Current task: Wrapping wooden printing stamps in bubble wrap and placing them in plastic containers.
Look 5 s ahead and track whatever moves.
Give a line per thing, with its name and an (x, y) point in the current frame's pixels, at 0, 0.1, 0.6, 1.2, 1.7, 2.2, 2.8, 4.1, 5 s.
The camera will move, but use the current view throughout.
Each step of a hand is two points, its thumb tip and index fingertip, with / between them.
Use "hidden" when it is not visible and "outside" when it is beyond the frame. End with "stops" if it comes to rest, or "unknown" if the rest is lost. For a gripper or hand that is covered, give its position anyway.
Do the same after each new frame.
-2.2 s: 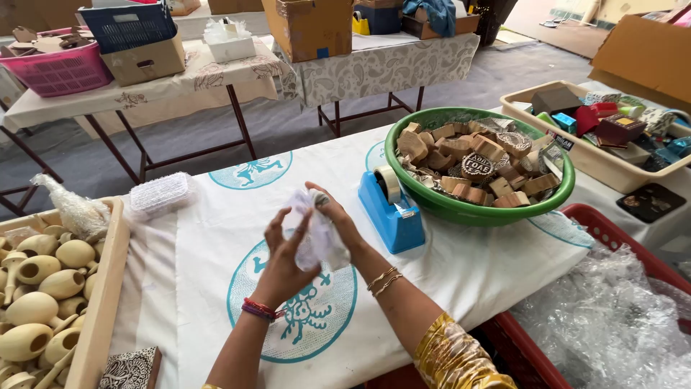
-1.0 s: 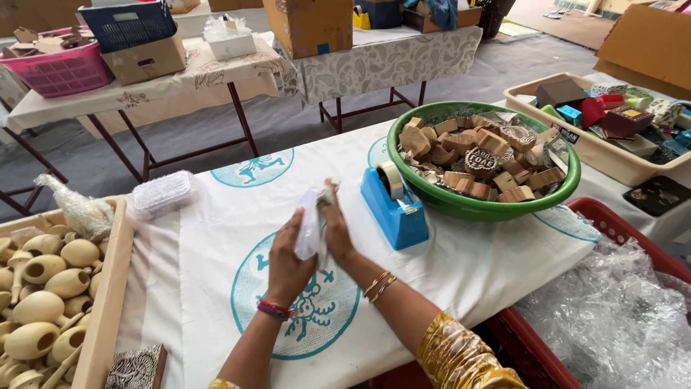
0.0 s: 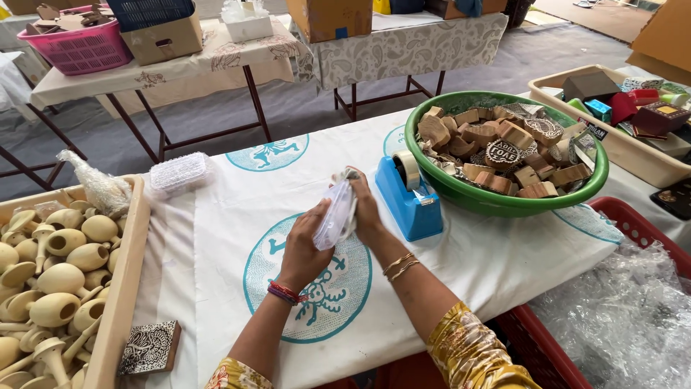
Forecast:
clear plastic hinged container: (334, 214) (336, 213) (319, 205) (301, 209) (303, 209) (314, 211) (306, 202) (300, 195) (287, 186)
grey wiping cloth: (349, 201) (357, 202) (348, 202) (338, 201) (345, 192) (356, 177) (338, 174) (317, 199) (301, 212)
left hand: (334, 239)/(328, 199) (335, 242)/(332, 200) (326, 229)/(296, 184) (288, 208)/(281, 185) (286, 206)/(278, 187) (291, 205)/(298, 201) (283, 201)/(284, 186) (284, 205)/(294, 196) (266, 206)/(287, 196)
right hand: (353, 178)/(344, 168) (356, 173)/(329, 173) (357, 169)/(343, 161) (337, 192)/(319, 174) (335, 183)/(330, 173) (355, 179)/(362, 161) (339, 188)/(334, 173) (315, 203)/(319, 204) (299, 221)/(301, 220)

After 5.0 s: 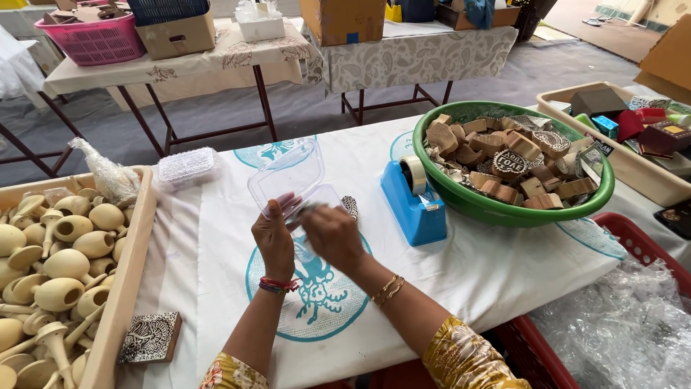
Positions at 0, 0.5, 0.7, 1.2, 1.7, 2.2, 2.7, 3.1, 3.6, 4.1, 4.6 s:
clear plastic hinged container: (294, 186) (303, 192) (286, 190) (304, 190) (304, 192) (309, 191) (293, 187) (282, 190) (300, 207) (325, 203) (303, 195)
grey wiping cloth: (306, 213) (324, 213) (315, 227) (320, 227) (325, 227) (322, 227) (314, 235) (295, 258) (315, 221) (347, 208) (363, 176)
left hand: (272, 205)/(293, 196) (284, 207)/(299, 197) (267, 204)/(285, 196) (278, 207)/(303, 199) (286, 212)/(305, 199) (292, 211)/(308, 201) (273, 211)/(292, 197) (259, 208)/(280, 192) (284, 222)/(257, 185) (310, 215)/(287, 202) (310, 221)/(304, 191)
right hand: (303, 222)/(306, 220) (321, 205)/(329, 212) (313, 218)/(321, 226) (294, 229)/(295, 226) (326, 198)/(331, 196) (323, 202)/(328, 202) (312, 217)/(312, 218) (289, 248)/(284, 248) (316, 209)/(305, 207) (368, 184)/(347, 193) (350, 181)/(359, 178)

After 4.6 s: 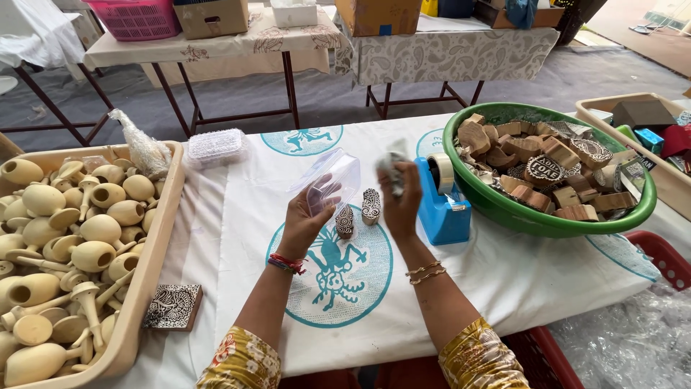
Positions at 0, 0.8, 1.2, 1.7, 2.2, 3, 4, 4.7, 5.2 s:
clear plastic hinged container: (330, 182) (335, 180) (330, 188) (335, 188) (329, 186) (334, 187) (335, 187) (355, 182) (339, 196)
grey wiping cloth: (393, 166) (332, 199) (356, 188) (376, 175) (361, 181) (381, 189) (378, 193) (392, 185) (379, 182)
left hand: (335, 208)/(331, 177) (337, 215)/(340, 188) (344, 216)/(344, 192) (344, 215)/(343, 186) (346, 215)/(345, 186) (346, 218)/(349, 189) (349, 224)/(354, 191) (359, 224)/(312, 195) (352, 211)/(330, 184)
right hand: (379, 170)/(388, 168) (325, 217)/(319, 202) (347, 200)/(345, 185) (369, 181)/(366, 170) (355, 189)/(352, 180) (366, 180)/(370, 175) (366, 184)/(373, 193) (412, 166)/(399, 166) (365, 179)/(371, 173)

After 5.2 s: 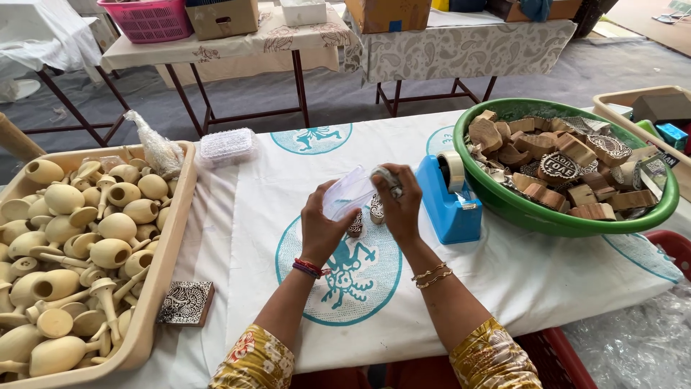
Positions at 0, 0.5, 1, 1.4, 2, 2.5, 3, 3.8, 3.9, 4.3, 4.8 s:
grey wiping cloth: (387, 180) (364, 197) (364, 197) (344, 207) (362, 202) (372, 200) (374, 182) (336, 205) (351, 198) (343, 202) (352, 195)
left hand: (360, 209)/(338, 182) (351, 206)/(342, 187) (349, 207)/(341, 188) (346, 204)/(337, 187) (348, 205)/(336, 185) (357, 208)/(342, 187) (360, 216)/(349, 188) (345, 210)/(338, 187) (349, 211)/(340, 187) stops
right hand: (373, 176)/(379, 171) (351, 196)/(354, 185) (351, 196)/(352, 187) (336, 218)/(333, 205) (347, 200)/(350, 194) (371, 182)/(366, 183) (368, 182)/(368, 174) (338, 217)/(331, 207) (343, 211)/(336, 202) (344, 213)/(334, 203) (345, 205)/(342, 192)

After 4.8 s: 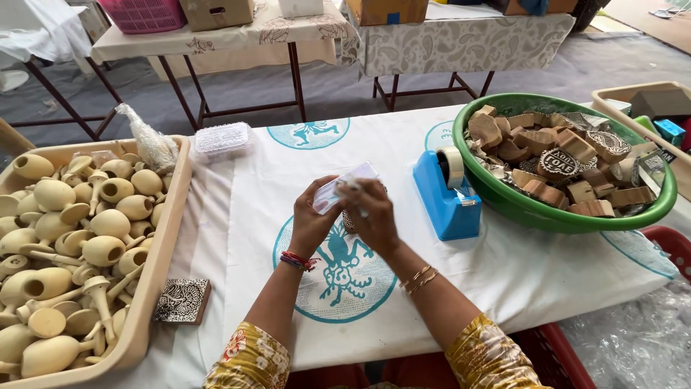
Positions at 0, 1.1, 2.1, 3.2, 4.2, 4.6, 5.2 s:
clear plastic hinged container: (339, 188) (345, 190) (347, 187) (322, 171) (340, 190) (333, 183) (328, 187)
grey wiping cloth: (349, 190) (377, 173) (362, 182) (358, 175) (358, 187) (398, 168) (500, 224)
left hand: (348, 202)/(339, 178) (318, 184)/(332, 188) (356, 206)/(343, 178) (317, 189)/(312, 167) (346, 208)/(335, 182) (341, 203)/(324, 176) (330, 194)/(320, 187)
right hand: (342, 200)/(338, 188) (368, 177)/(369, 160) (351, 187)/(350, 175) (350, 187)/(353, 163) (352, 191)/(349, 175) (393, 177)/(389, 157) (493, 241)/(499, 229)

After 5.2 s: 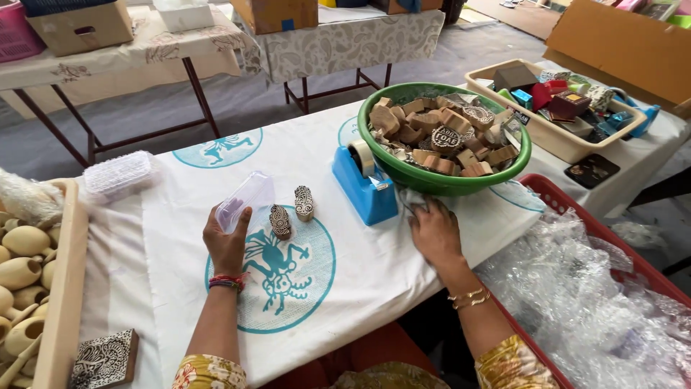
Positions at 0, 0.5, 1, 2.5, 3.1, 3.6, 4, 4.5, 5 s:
clear plastic hinged container: (245, 201) (245, 203) (244, 198) (251, 213) (255, 219) (252, 218) (260, 218) (266, 224) (268, 222)
small carved wooden stamp: (281, 221) (281, 221) (281, 221) (250, 224) (247, 229) (249, 229) (252, 229) (256, 237) (258, 224)
small carved wooden stamp: (303, 203) (303, 203) (303, 203) (303, 203) (302, 201) (271, 214) (263, 218) (272, 226) (275, 216)
left hand: (249, 208)/(238, 202) (246, 211)/(239, 208) (225, 203)/(231, 194) (224, 211)/(239, 211) (244, 215)/(237, 211) (231, 209)/(235, 209) (239, 214)/(222, 209) (247, 234)/(249, 215) (266, 256)/(261, 214)
right hand: (410, 219)/(413, 207) (376, 219)/(398, 198) (283, 186)/(294, 168) (254, 257)/(256, 219) (306, 222)/(299, 185) (281, 237)/(265, 197) (271, 242)/(269, 213) (288, 181)/(276, 189) (293, 237)/(275, 208)

